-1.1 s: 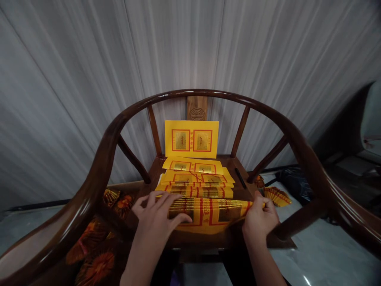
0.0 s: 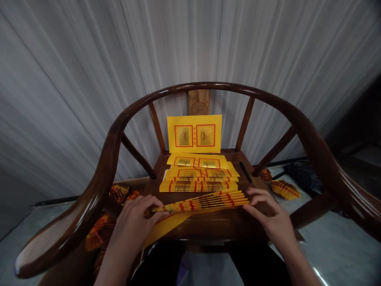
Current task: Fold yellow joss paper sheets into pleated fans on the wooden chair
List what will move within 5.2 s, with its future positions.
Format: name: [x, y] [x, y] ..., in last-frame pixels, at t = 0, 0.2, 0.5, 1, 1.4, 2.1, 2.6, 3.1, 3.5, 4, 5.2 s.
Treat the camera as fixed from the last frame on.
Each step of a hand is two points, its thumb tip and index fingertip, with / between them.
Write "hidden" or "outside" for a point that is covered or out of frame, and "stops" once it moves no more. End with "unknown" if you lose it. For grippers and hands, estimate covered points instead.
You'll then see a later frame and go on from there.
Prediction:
partly pleated yellow joss paper: [196, 206] [200, 206] [203, 209] [202, 201] [201, 203] [207, 220] [203, 217] [205, 217] [204, 217] [206, 230] [202, 215]
left hand: [171, 210]/[165, 210] [178, 212]/[173, 212] [173, 210]/[166, 205] [173, 207]/[163, 196] [170, 208]/[161, 206] [161, 231]/[172, 231] [160, 253]/[176, 232] [189, 263]/[201, 225] [171, 269]/[184, 228] [170, 249]/[179, 236] [181, 230]/[189, 220]
right hand: [242, 205]/[250, 201] [234, 209]/[245, 181] [241, 202]/[243, 199] [239, 199]/[242, 195] [240, 200]/[241, 194] [254, 231]/[237, 212] [209, 240]/[201, 216] [224, 237]/[222, 213] [228, 228]/[231, 208] [226, 242]/[217, 229] [239, 231]/[220, 213]

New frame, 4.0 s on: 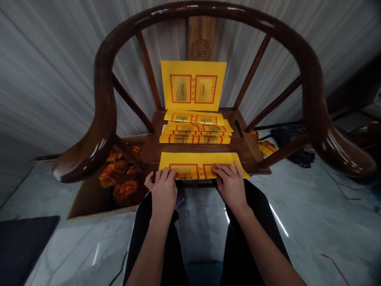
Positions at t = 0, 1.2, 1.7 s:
partly pleated yellow joss paper: [201, 168] [198, 159] [198, 160]
left hand: [173, 179]/[180, 172] [181, 168]/[187, 162] [191, 179]/[190, 163]
right hand: [216, 175]/[210, 168] [226, 168]/[213, 157] [206, 184]/[202, 162]

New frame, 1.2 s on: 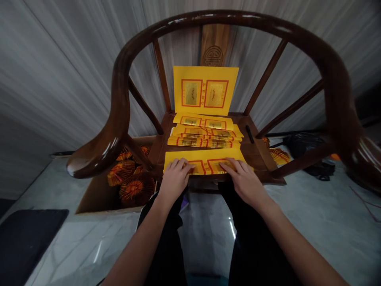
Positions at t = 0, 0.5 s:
left hand: [188, 171]/[194, 166] [198, 183]/[198, 166]
right hand: [236, 174]/[222, 162] [213, 189]/[210, 167]

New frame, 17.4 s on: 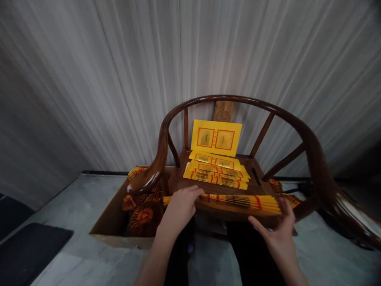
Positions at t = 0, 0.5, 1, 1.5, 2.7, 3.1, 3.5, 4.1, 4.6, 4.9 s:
partly pleated yellow joss paper: [221, 202] [222, 191] [220, 186] [220, 189] [220, 189] [219, 191] [219, 203] [217, 205] [222, 193] [221, 192]
left hand: [192, 200]/[205, 202] [194, 187]/[190, 185] [199, 193]/[196, 186] [198, 190]/[192, 184] [186, 174]/[187, 184] [189, 182]/[185, 180] [188, 198]/[190, 197] [200, 219]/[216, 208] [205, 192]/[215, 191] [204, 193]/[216, 193]
right hand: [254, 217]/[287, 199] [255, 196]/[254, 194] [244, 197]/[246, 193] [248, 195]/[251, 191] [256, 182]/[257, 188] [255, 188]/[258, 190] [256, 215]/[259, 215] [231, 219]/[222, 212] [234, 189]/[227, 187] [231, 190]/[226, 190]

